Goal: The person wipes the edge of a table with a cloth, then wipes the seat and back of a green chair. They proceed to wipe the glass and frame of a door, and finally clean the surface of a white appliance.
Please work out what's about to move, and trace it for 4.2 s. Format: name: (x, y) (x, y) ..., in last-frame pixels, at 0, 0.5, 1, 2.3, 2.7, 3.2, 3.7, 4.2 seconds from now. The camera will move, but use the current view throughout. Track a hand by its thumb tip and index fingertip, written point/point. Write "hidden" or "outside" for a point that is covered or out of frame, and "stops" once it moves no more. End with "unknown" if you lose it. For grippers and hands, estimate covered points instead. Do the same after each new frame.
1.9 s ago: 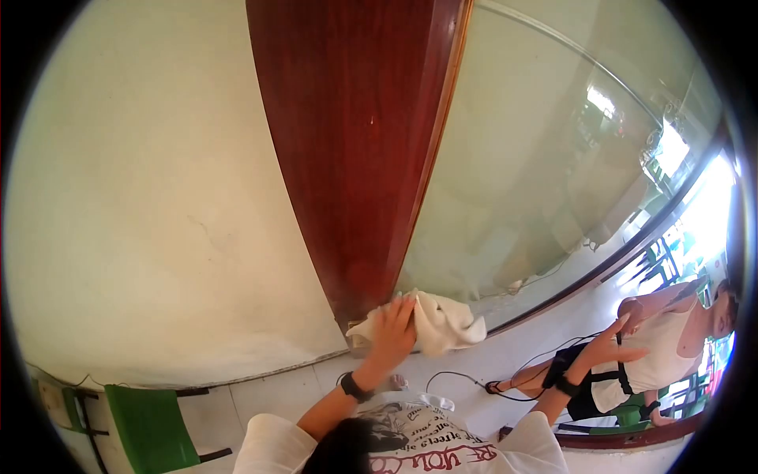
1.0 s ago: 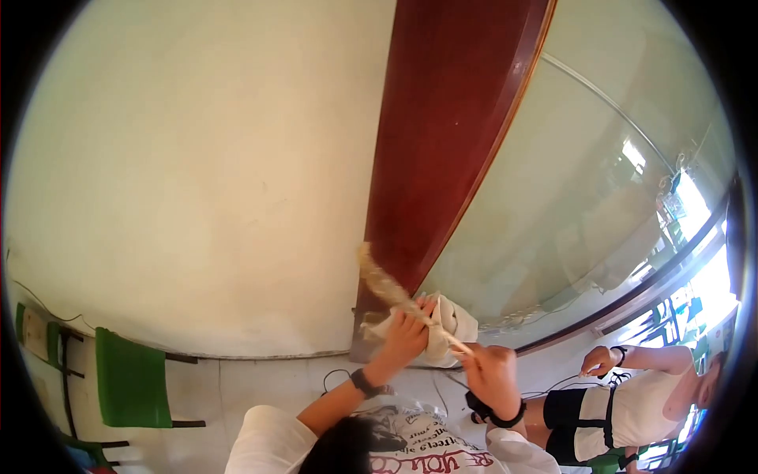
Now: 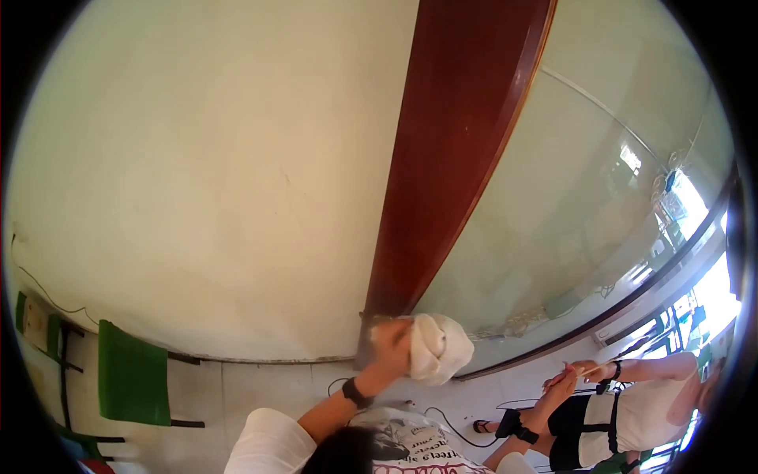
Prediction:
white cloth: (431, 347) (424, 348) (493, 325) (492, 318) (477, 335) (596, 283) (547, 335) (573, 314)
thin feather duster stick: (602, 366) (605, 350) hidden hidden hidden hidden hidden hidden
left hand: (418, 336)/(421, 326) (448, 306)/(442, 285) (496, 329)/(499, 318) (484, 334)/(481, 308) (472, 357)/(473, 331) (602, 305)/(608, 287) (544, 349)/(547, 332) (576, 331)/(579, 316)
right hand: (576, 370)/(565, 365) (576, 359)/(564, 357) (520, 360)/(518, 347) (470, 331)/(481, 316) (470, 345)/(482, 338) (569, 299)/(589, 287) (537, 347)/(546, 332) (552, 334)/(571, 307)

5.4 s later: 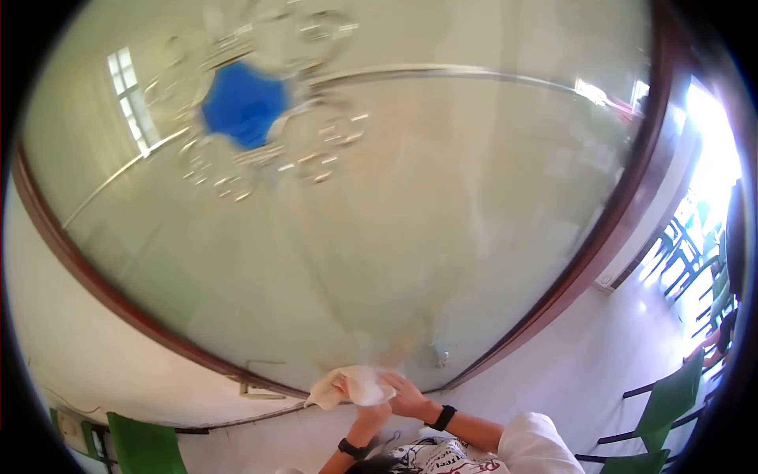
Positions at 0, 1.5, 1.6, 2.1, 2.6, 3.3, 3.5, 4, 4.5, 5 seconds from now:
white cloth: (352, 384) (358, 389) (382, 382) (459, 375) (324, 377) (154, 225) (211, 201) (436, 322) (364, 218) (443, 335)
left hand: (387, 394)/(381, 377) (391, 393)/(381, 381) (418, 392)/(415, 377) (484, 374)/(489, 350) (344, 381)/(339, 369) (345, 103)/(341, 12) (488, 133)/(506, 27) (445, 345)/(451, 332) (530, 106)/(599, 61) (427, 344)/(447, 325)
right hand: (381, 398)/(371, 381) (396, 401)/(385, 387) (422, 401)/(415, 388) (464, 392)/(462, 382) (353, 405)/(348, 387) (454, 166)/(429, 24) (511, 182)/(522, 114) (479, 341)/(466, 334) (613, 211)/(649, 166) (477, 353)/(473, 340)

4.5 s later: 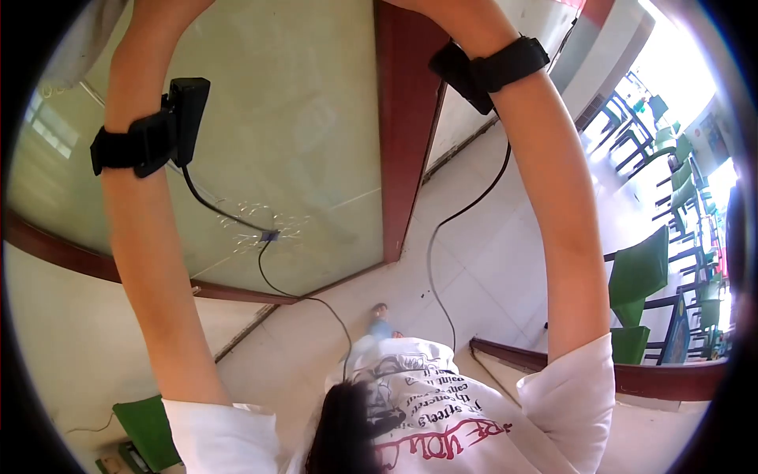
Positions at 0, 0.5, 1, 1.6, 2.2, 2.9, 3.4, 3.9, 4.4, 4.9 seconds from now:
white cloth: (80, 41) (303, 166) (317, 220) (390, 160) (391, 212) (404, 206) (409, 205) (410, 171) (512, 178) (570, 144)
right hand: outside (353, 181)/(337, 163) (375, 209)/(360, 194) (410, 166)/(412, 160) (434, 192)/(431, 181) (417, 214)/(418, 195) (433, 205)/(442, 192) (430, 150)/(434, 131) (534, 188)/(532, 176) (580, 160)/(579, 160)

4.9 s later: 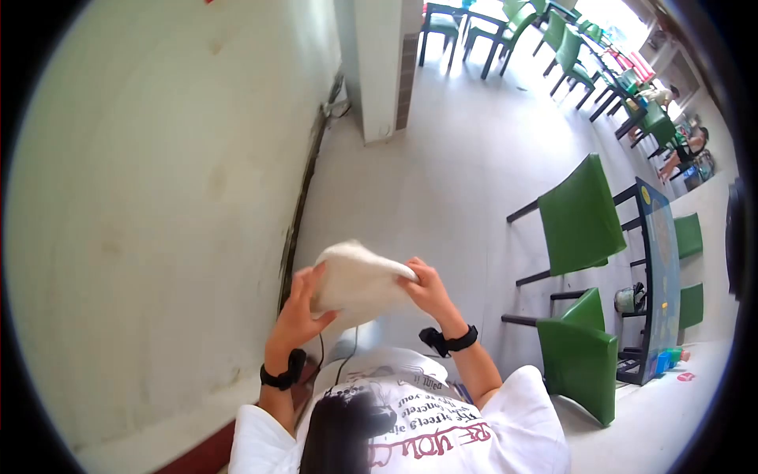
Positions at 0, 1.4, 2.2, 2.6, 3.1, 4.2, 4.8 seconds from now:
white cloth: (358, 284) outside outside (395, 19) outside (401, 28) (408, 3)
left hand: (335, 313)/(321, 262) outside outside (383, 33)/(378, 27) outside (392, 38)/(392, 33) (409, 18)/(406, 7)
right hand: (395, 281)/(395, 276) outside outside (406, 15)/(399, 9) outside (417, 29)/(414, 24) (424, 2)/outside

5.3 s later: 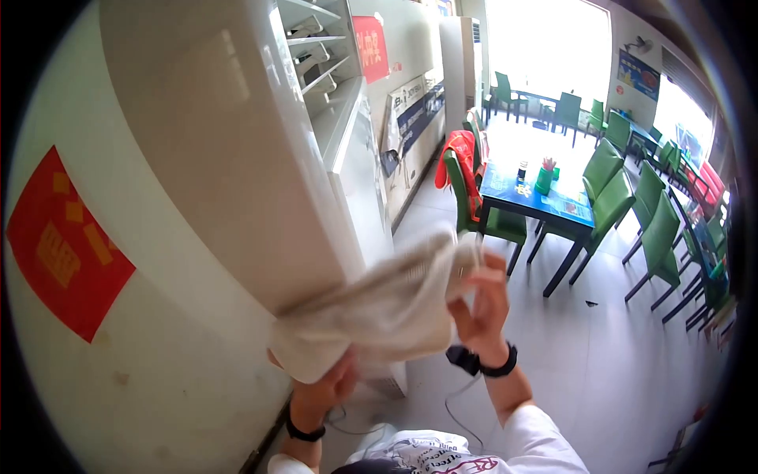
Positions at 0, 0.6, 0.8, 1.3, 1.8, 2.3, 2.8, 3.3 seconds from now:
white cloth: (379, 308) (391, 329) (400, 322) (363, 219) (392, 262) (385, 204) (396, 263) (399, 313)
left hand: (348, 367)/(351, 351) (407, 354)/(398, 334) (415, 337)/(402, 319) (395, 242)/(374, 215) (407, 287)/(397, 271) (398, 239)/(384, 228) (403, 279)/(395, 278) (413, 340)/(395, 344)
right hand: (449, 296)/(460, 273) (397, 313)/(399, 289) (405, 306)/(404, 285) (371, 201)/(378, 175) (389, 259)/(395, 245) (381, 194)/(376, 180) (408, 257)/(400, 258) (403, 296)/(396, 304)

